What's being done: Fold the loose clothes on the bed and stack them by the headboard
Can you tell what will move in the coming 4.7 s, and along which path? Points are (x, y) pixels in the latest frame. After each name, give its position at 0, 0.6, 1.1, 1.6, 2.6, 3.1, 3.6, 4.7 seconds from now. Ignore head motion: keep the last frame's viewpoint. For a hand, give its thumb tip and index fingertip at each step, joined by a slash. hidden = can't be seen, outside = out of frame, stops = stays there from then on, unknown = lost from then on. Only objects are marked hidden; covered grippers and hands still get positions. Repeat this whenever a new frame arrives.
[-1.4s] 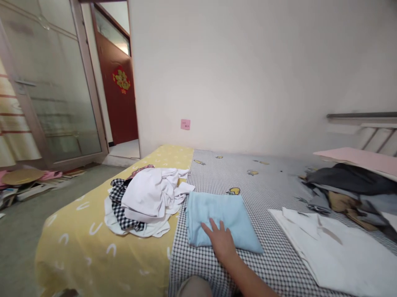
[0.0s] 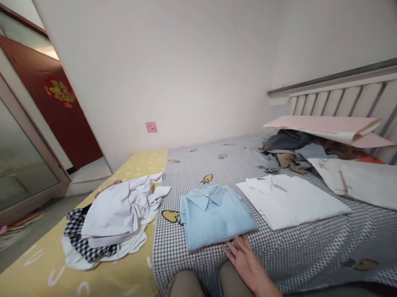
right hand: (237, 233)/(233, 223) (232, 207)/(228, 200) (227, 214)/(225, 205) stops

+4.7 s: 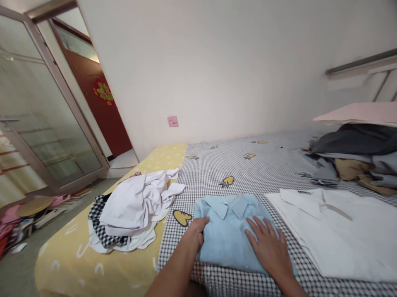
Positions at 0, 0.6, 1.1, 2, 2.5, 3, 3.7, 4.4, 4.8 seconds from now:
light blue collared shirt: (234, 231) (231, 232) (231, 230) (231, 230) (231, 230) (231, 230) (230, 232) (246, 217) (325, 213)
left hand: (209, 214)/(210, 219) (197, 210)/(193, 202) (213, 220)/(205, 207) (213, 221)/(206, 208) (181, 223)/(185, 218) (180, 236)/(182, 234) (207, 223)/(200, 213) (227, 201)/(221, 192) (302, 196)/(287, 185)
right hand: (248, 231)/(248, 220) (248, 230)/(248, 219) (248, 230)/(247, 219) (240, 214)/(240, 204) (281, 231)/(276, 220) unknown

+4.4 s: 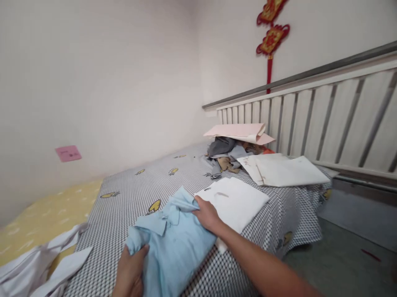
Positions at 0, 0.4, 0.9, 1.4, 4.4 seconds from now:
light blue collared shirt: (174, 246) (221, 202) (228, 207) (225, 207) (225, 207)
left hand: (148, 243)/(142, 234) (203, 200)/(195, 195) (208, 208)/(202, 203) (207, 203)/(200, 192) unknown
right hand: (195, 211)/(194, 205) (236, 177)/(235, 172) (245, 185)/(244, 177) (250, 180)/(251, 170) (171, 284)/(170, 262)

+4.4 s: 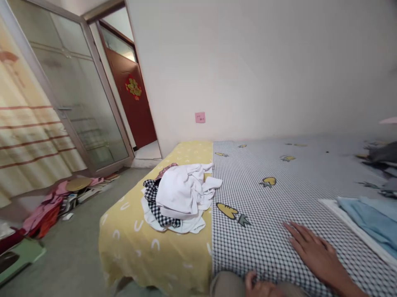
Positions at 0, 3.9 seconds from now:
white long-sleeved shirt: (184, 189) (267, 266)
right hand: (291, 240)/(285, 225) (347, 259)/(333, 256)

